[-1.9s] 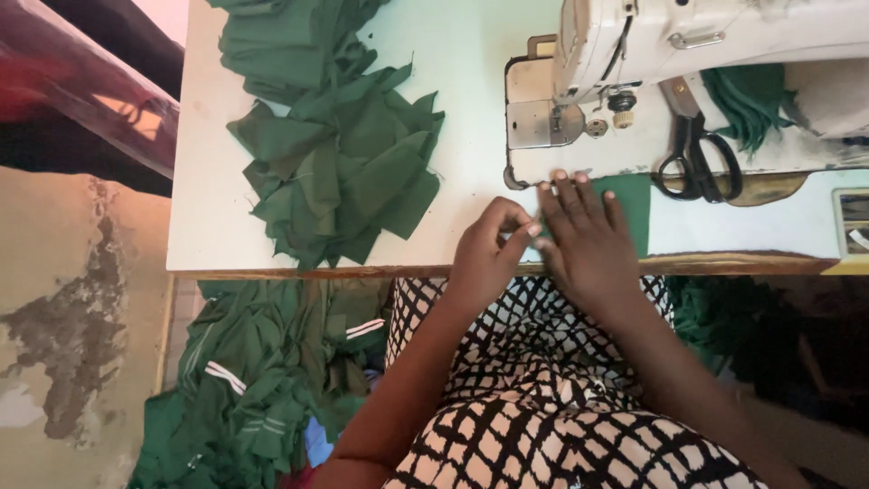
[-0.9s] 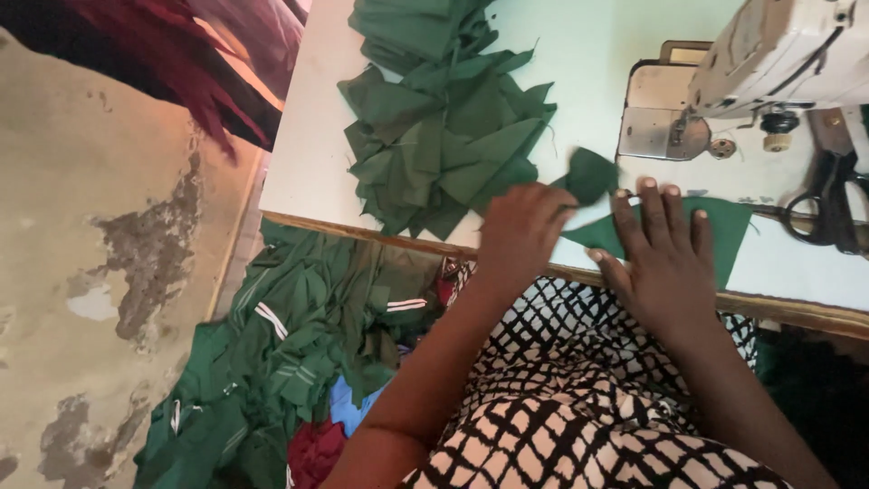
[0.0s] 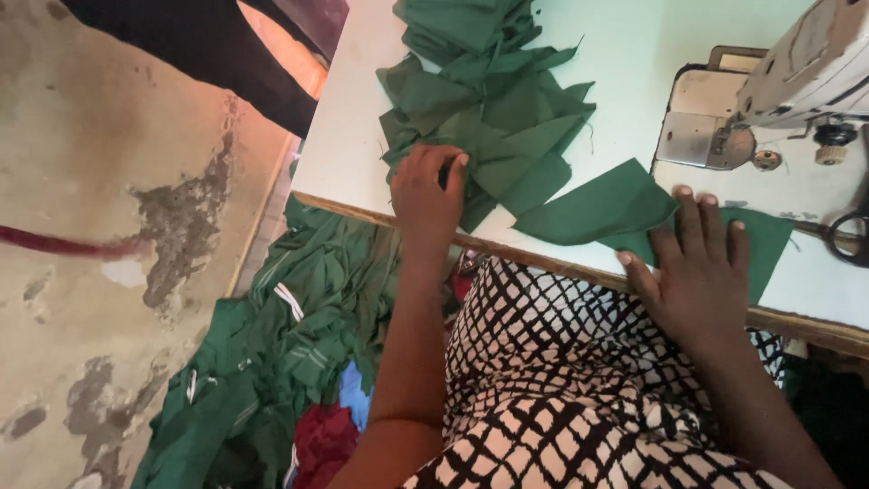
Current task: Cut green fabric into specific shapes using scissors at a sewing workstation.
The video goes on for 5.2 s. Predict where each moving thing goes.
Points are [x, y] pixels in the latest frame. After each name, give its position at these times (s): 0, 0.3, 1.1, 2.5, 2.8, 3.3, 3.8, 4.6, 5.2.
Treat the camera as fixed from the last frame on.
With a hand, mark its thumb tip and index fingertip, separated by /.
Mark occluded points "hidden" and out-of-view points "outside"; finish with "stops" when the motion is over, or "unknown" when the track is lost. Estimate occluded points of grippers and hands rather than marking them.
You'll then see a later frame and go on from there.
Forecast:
green fabric piece: [600, 208] [600, 208] [616, 180] [578, 154] [578, 154] [591, 153] [662, 313] [692, 224] [736, 185]
green fabric piece: [445, 174] [521, 196] [651, 326] [697, 248] [687, 229] [690, 230] [690, 230] hidden hidden
left hand: [460, 160]/[462, 160] [535, 174]/[533, 178] [598, 203]/[599, 201] [613, 243]/[604, 252] [605, 230]/[603, 228] [598, 198]/[585, 180] [640, 267]/[650, 265] [613, 233]/[593, 236] [566, 124]/[560, 128]
right hand: [628, 262]/[654, 226] [657, 271]/[717, 207] [642, 312]/[646, 301] [772, 242]/[770, 234] [733, 204]/[735, 189] [676, 242]/[691, 218] [659, 313]/[659, 311] [718, 218]/[762, 197] [682, 264]/[708, 212]

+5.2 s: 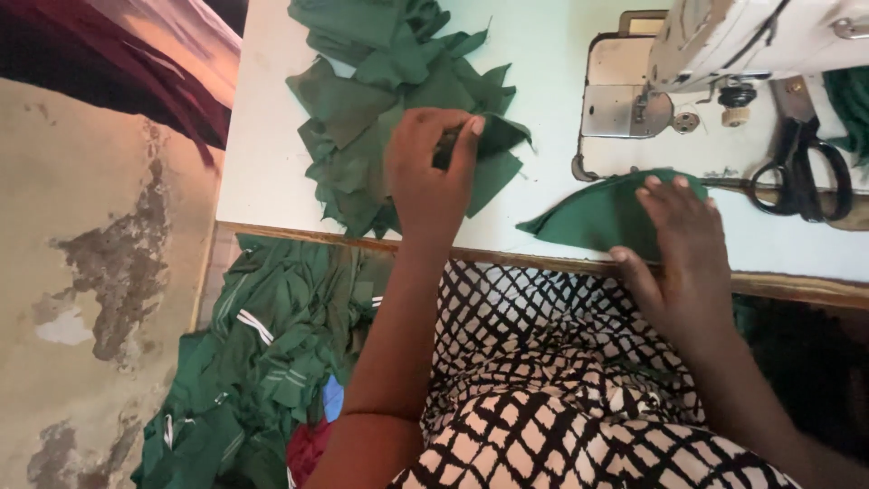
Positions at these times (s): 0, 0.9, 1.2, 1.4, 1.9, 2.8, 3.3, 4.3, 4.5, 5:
green fabric piece: [482, 136] [615, 259] [637, 235] [637, 198] [622, 176] [656, 185] [656, 185] hidden hidden hidden
green fabric piece: [489, 179] [489, 179] [489, 179] [489, 179] [489, 179] [496, 153] [612, 260] [617, 203] [620, 200] [624, 206]
left hand: [478, 126]/[475, 129] [541, 252]/[546, 234] [553, 241]/[559, 225] [553, 210]/[551, 195] [554, 213]/[544, 196] [505, 139]/[510, 125] [613, 213]/[635, 200] [544, 215]/[534, 210] [569, 223]/[570, 208] [560, 252]/[549, 191]
right hand: [619, 251]/[639, 193] [650, 262]/[640, 262] [677, 211]/[691, 205] [658, 172]/[678, 161] [648, 163]/[668, 161] [559, 249]/[590, 181] [594, 260]/[617, 185] [666, 168]/[696, 149] [642, 201]/[651, 172] [569, 242]/[599, 180]

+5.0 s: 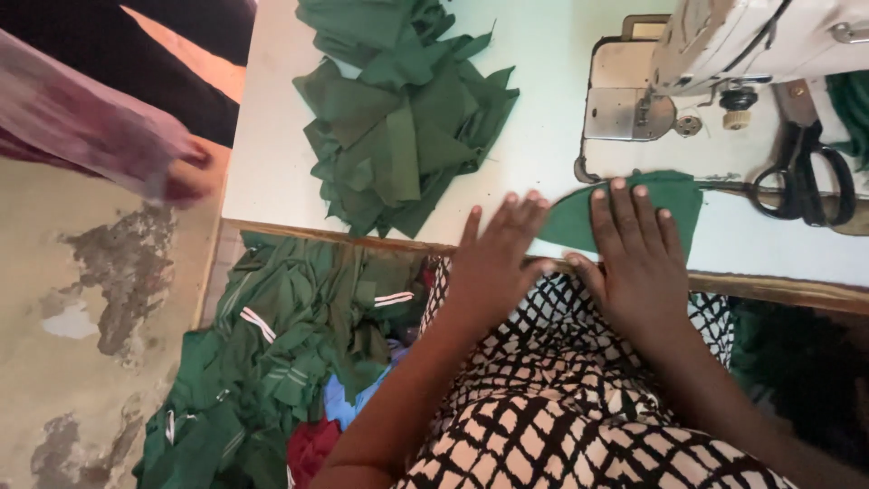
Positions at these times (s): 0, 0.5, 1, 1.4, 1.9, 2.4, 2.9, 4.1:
green fabric piece: hidden hidden [474, 182] [473, 201] [473, 201] [473, 201] [473, 201] [596, 253]
green fabric piece: hidden hidden hidden [367, 116] [518, 242] [621, 305] [614, 228] [621, 190]
left hand: [557, 263]/[547, 201] [391, 177]/[404, 160] [499, 168]/[500, 171] [389, 104]/[380, 104] [554, 248]/[549, 263] [607, 277]/[603, 299] [551, 235]/[549, 229] [610, 309]/[604, 292]
right hand: [566, 254]/[597, 192] [573, 260]/[601, 193] [574, 262]/[600, 197] [571, 265]/[602, 201] [654, 275]/[573, 248] [638, 270]/[614, 268] [683, 198]/[680, 185] [598, 247]/[587, 235]

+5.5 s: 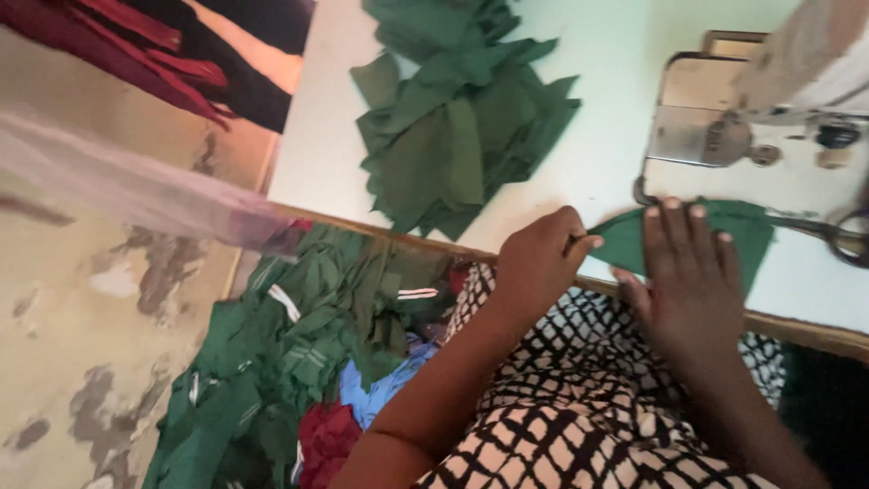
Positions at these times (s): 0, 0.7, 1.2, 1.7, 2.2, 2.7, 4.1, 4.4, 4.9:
green fabric piece: [679, 242] [688, 226] [688, 226] [688, 226] [688, 226] [688, 226] hidden hidden hidden
green fabric piece: hidden hidden hidden [457, 44] [669, 326] [699, 306] [679, 238] [679, 238] hidden
green fabric piece: [463, 149] [463, 149] [463, 149] [463, 149] [463, 149] [463, 149] [473, 170] [624, 338] [694, 255]
left hand: [600, 241]/[575, 247] [402, 149]/[417, 129] [428, 41]/[426, 49] [423, 44]/[423, 28] [647, 305]/[668, 269] [606, 278]/[600, 278] [476, 194]/[484, 188] [648, 285]/[674, 256] [615, 241]/[612, 244]
right hand: [619, 276]/[652, 213] [626, 259]/[658, 193] [633, 253]/[668, 187] [691, 278]/[724, 206] [686, 302]/[649, 284] [739, 274]/[749, 272] [643, 280]/[677, 212] [629, 307]/[625, 276] [768, 243]/[777, 235]

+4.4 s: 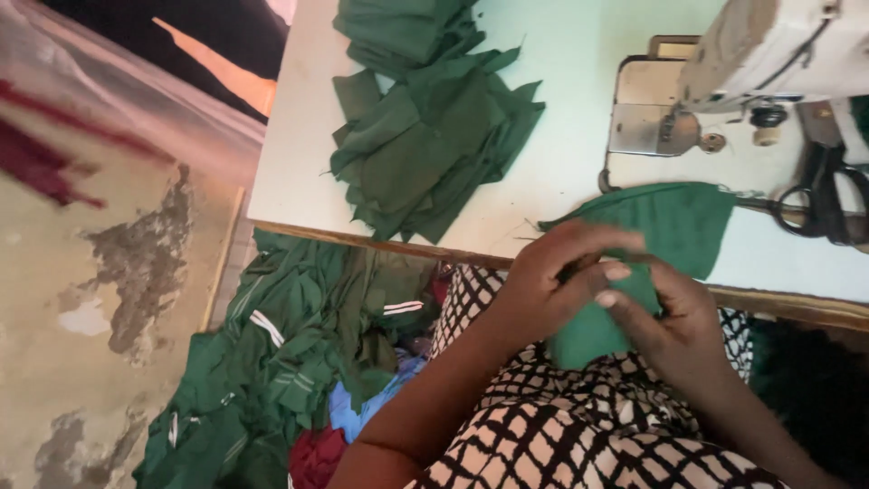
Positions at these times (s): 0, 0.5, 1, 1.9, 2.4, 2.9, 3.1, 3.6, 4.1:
green fabric piece: [600, 319] [656, 239] [660, 220] [668, 214] [668, 214] [668, 214] [668, 214] hidden hidden
green fabric piece: hidden hidden hidden hidden [615, 241] [641, 290] [627, 290] [650, 226] [635, 216]
left hand: [618, 269]/[639, 238] [585, 233]/[583, 237] [576, 220]/[561, 226] [394, 139]/[359, 121] [612, 278]/[615, 267] [636, 265]/[632, 272] [605, 266]/[599, 267] [580, 221]/[579, 221] [567, 213]/[549, 208]
right hand: [603, 294]/[597, 265] [723, 223]/[731, 216] [720, 193]/[763, 168] [608, 260]/[627, 200] [645, 243]/[598, 222] [635, 273]/[627, 277] [675, 261]/[666, 256] [719, 210]/[723, 203] [693, 199]/[724, 173]

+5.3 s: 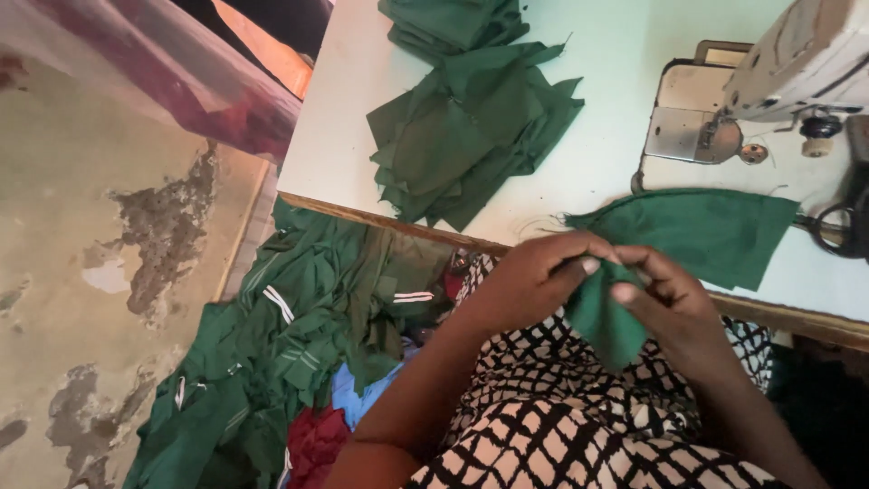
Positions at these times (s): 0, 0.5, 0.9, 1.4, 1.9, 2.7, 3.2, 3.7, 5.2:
black-handled scissors: [853, 211] [853, 211] [853, 211] [853, 211] [853, 211] [853, 211] [853, 211] [853, 211] [868, 169]
green fabric piece: [608, 312] [746, 290] [749, 318] [698, 320] [760, 292] [797, 264] [704, 267] [676, 209] hidden
green fabric piece: hidden hidden [393, 113] [624, 318] [685, 244] [684, 208] [677, 193] hidden hidden
left hand: [592, 259]/[617, 261] [399, 184]/[410, 163] [359, 129]/[370, 119] [664, 311]/[674, 252] [620, 227]/[617, 227] [632, 201]/[616, 188] [630, 245]/[630, 254] [609, 199]/[602, 185] [644, 282]/[644, 274]
right hand: [615, 287]/[598, 262] [744, 292]/[773, 286] [770, 302]/[743, 297] [653, 316]/[653, 294] [760, 235]/[757, 256] [780, 238]/[790, 242] [775, 234]/[777, 235] [725, 175]/[747, 170] [816, 228]/[857, 202]

